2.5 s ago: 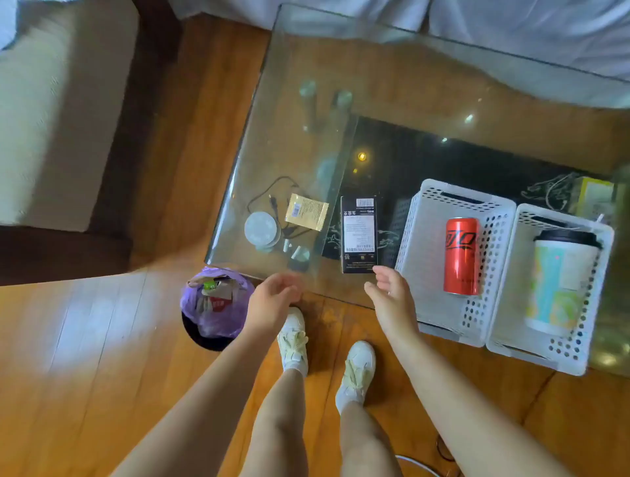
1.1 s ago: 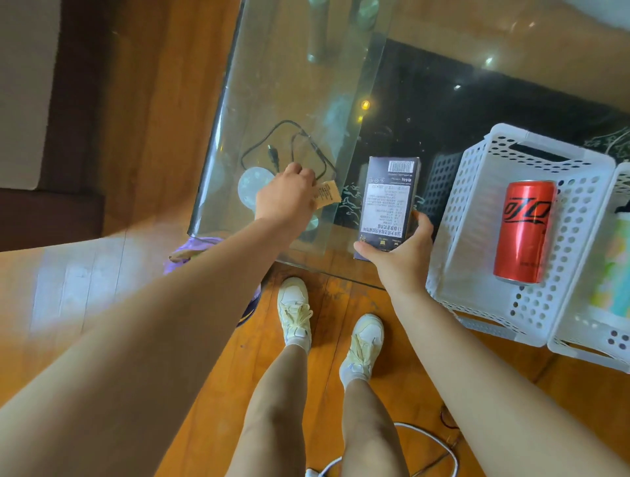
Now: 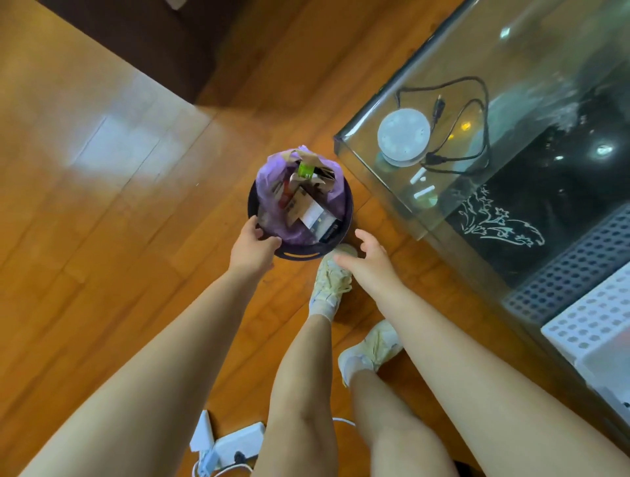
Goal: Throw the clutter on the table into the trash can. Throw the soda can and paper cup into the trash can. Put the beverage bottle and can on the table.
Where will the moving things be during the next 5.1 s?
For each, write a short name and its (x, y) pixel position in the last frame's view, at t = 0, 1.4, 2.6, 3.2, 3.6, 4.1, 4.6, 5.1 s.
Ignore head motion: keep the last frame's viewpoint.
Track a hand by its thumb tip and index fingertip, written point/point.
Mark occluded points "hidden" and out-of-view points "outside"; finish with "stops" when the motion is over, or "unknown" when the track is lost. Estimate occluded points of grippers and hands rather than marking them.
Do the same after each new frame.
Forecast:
red soda can: hidden outside (560, 346) (218, 246) (269, 211) (287, 238) stops
paper cup with black lid: hidden outside outside (385, 221) (326, 193) (287, 192) stops
left hand: (275, 237)/(252, 212) outside outside/(531, 239) (239, 265)/(161, 206) (283, 235)/(254, 189) (265, 287)/(242, 259) outside outside
right hand: (335, 253)/(352, 225) outside outside (350, 266)/(429, 187) (306, 233)/(340, 174) (351, 307)/(361, 258) outside/(413, 466) outside

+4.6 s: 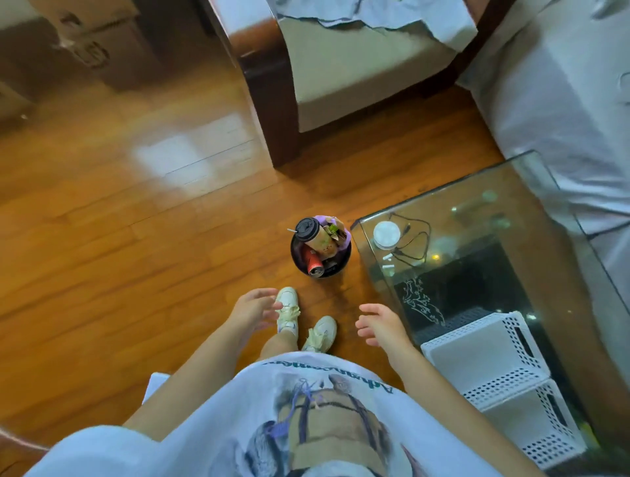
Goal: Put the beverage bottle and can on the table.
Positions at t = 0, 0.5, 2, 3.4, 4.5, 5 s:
left hand: (272, 298)/(276, 292) (126, 434)/(134, 417) outside outside outside outside
right hand: (363, 321)/(359, 309) (269, 308)/(265, 310) outside outside outside outside

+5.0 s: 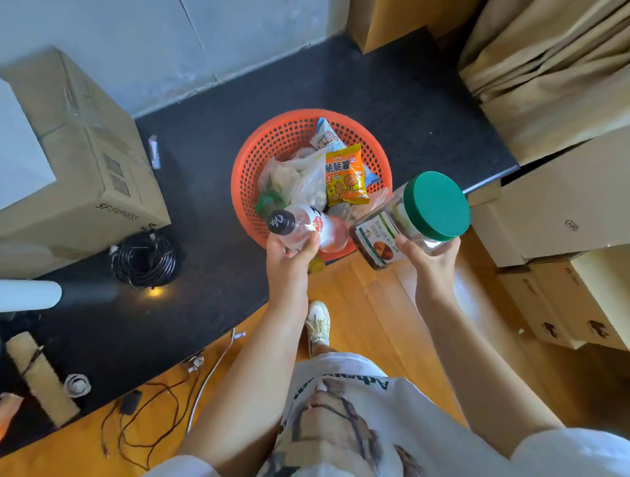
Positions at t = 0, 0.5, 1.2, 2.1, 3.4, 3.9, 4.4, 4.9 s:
pink and white drink bottle: (308, 228) (247, 252) outside outside hidden hidden outside outside
clear jar with green lid: (408, 220) (426, 292) outside outside hidden hidden outside outside
left hand: (319, 235)/(305, 216) (200, 225)/(237, 208) outside outside unknown
right hand: (395, 239)/(433, 216) (425, 302)/(455, 279) outside outside unknown

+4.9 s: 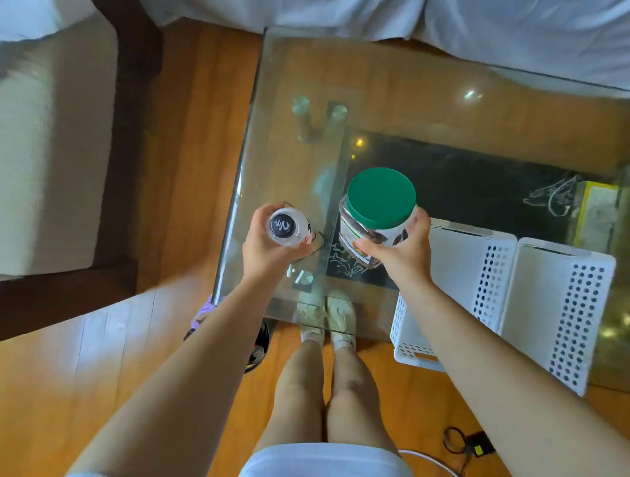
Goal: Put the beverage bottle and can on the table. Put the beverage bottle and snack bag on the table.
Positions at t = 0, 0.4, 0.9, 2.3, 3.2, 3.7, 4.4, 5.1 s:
clear jar with green lid: (375, 214) (369, 223) (366, 231) stops
left hand: (315, 247)/(287, 210) (313, 262)/(283, 219) (292, 297)/(270, 286) outside outside outside outside outside
right hand: (359, 237)/(406, 202) (352, 254)/(396, 217) (374, 284)/(389, 268) outside outside outside outside outside

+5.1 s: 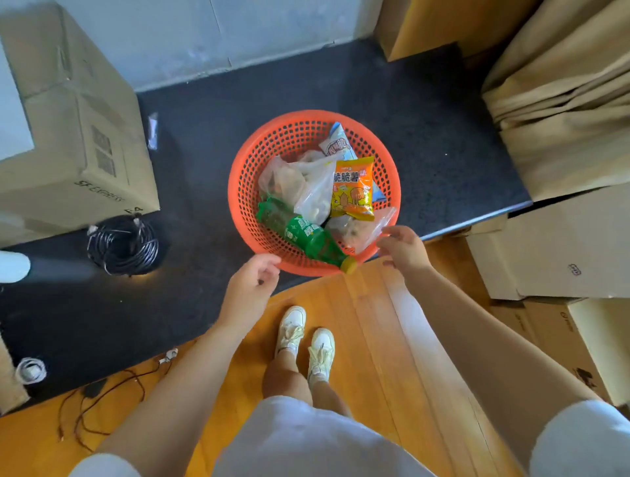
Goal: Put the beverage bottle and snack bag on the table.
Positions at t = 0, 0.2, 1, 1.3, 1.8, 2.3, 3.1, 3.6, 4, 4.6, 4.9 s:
green soda bottle with yellow cap: (303, 234) (304, 233) (303, 237) (299, 203) (367, 277) outside outside outside hidden hidden hidden
orange and yellow snack bag: (352, 188) (352, 188) (362, 185) (393, 227) (521, 457) outside hidden hidden hidden hidden hidden
left hand: (274, 274)/(283, 260) (292, 239)/(305, 217) (295, 245)/(307, 212) (304, 228)/(305, 192) (387, 286)/(395, 273) outside unknown
right hand: (379, 238)/(380, 230) (364, 203)/(385, 189) (362, 190)/(377, 188) (390, 236)/(397, 232) (516, 469)/(533, 451) outside unknown

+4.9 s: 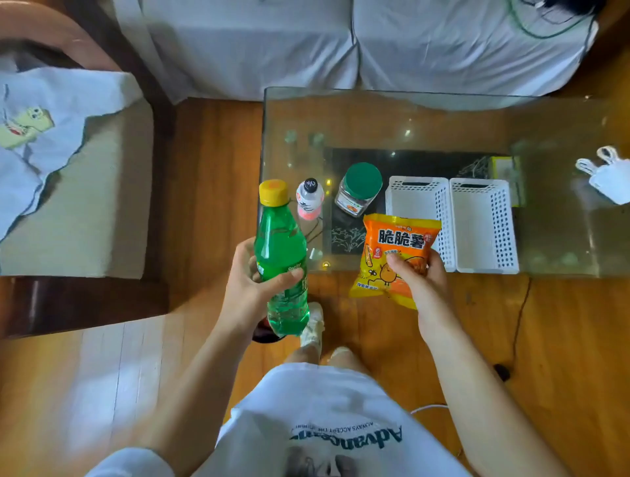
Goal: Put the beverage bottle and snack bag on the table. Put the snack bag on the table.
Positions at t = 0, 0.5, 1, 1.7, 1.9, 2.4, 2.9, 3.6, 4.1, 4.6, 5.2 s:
green soda bottle with yellow cap: (282, 261) (297, 231) (303, 236) (305, 235) (305, 235) (305, 235) (305, 235) hidden hidden hidden hidden
orange and yellow snack bag: (396, 260) (362, 239) (341, 237) (339, 238) (339, 238) (339, 238) (339, 238) hidden hidden hidden hidden
left hand: (301, 279)/(277, 244) (315, 241)/(290, 222) (318, 247)/(295, 227) (311, 265)/(280, 246) (304, 291)/(292, 287) (270, 440)/(273, 433) outside outside outside outside outside
right hand: (386, 256)/(400, 243) (354, 244)/(368, 237) (338, 239)/(346, 238) (363, 253)/(371, 239) (378, 270)/(376, 263) (340, 322)/(335, 321) outside outside outside outside outside

